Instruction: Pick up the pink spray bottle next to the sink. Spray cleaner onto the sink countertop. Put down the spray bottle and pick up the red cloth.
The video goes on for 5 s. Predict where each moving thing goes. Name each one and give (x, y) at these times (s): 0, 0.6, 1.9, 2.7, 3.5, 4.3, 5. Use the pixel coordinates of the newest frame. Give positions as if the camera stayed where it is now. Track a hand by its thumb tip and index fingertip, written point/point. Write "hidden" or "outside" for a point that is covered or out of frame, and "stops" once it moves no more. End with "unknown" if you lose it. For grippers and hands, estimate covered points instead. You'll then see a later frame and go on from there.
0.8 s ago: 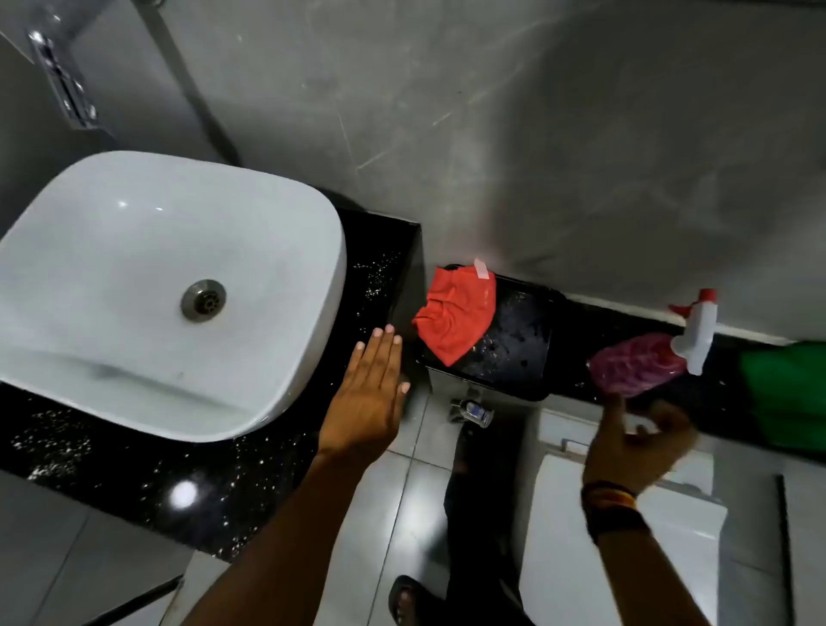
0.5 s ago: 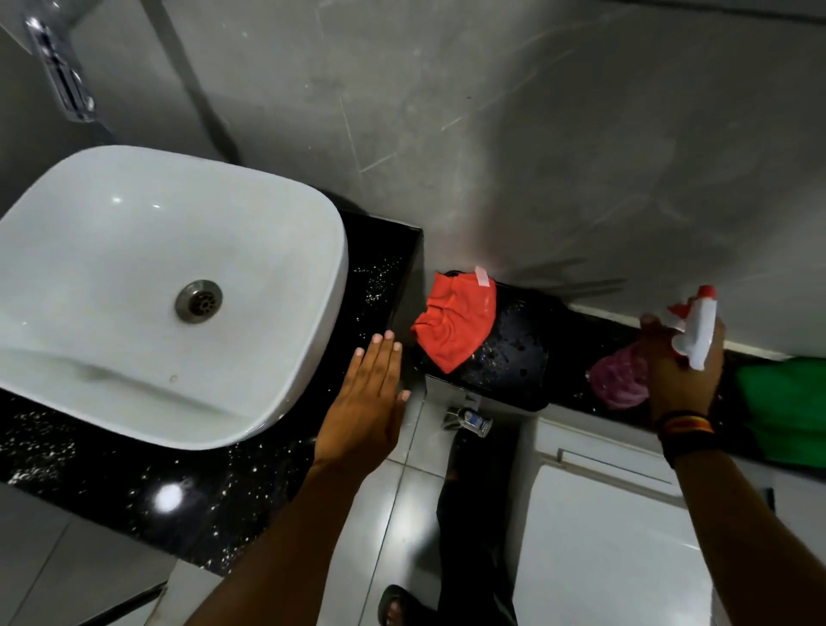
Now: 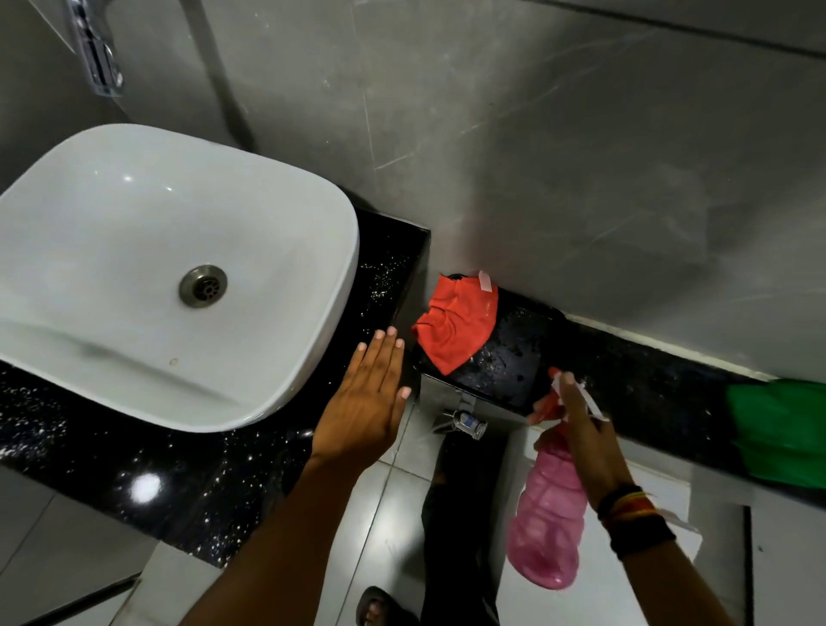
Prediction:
pink spray bottle: (552, 490) (545, 477) (522, 532) (524, 525) (515, 509) (634, 351) (652, 352)
right hand: (566, 376)/(539, 385) (548, 373)/(536, 377) (514, 426)/(507, 431) (529, 417)/(528, 409) (520, 405)/(516, 402) (670, 303)/(671, 314) (467, 314)/(486, 336)

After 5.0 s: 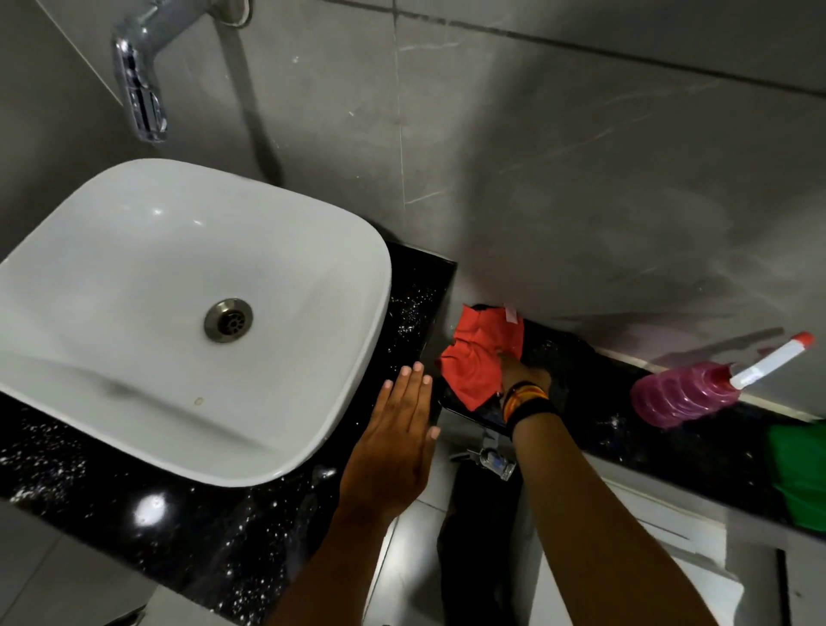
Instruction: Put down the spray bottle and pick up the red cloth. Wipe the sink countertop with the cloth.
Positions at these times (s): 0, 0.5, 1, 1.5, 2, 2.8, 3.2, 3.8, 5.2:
red cloth: (480, 352) (515, 269) (435, 259) (413, 319) (291, 560) (183, 576) (148, 530) outside (242, 593)
left hand: (431, 423)/(423, 377) (429, 424)/(421, 377) (432, 424)/(421, 374) (410, 442)/(401, 391) (233, 625)/(216, 550) (155, 617)/(143, 543) (191, 514)/(211, 460) (15, 423)/(4, 393) outside/(138, 592)
right hand: (494, 348)/(512, 370) (509, 283)/(517, 266) (406, 300)/(389, 265) (390, 357)/(385, 326) (256, 589)/(272, 507) (238, 535)/(251, 483) (249, 535)/(265, 484) (241, 533)/(265, 490) (202, 593)/(223, 513)

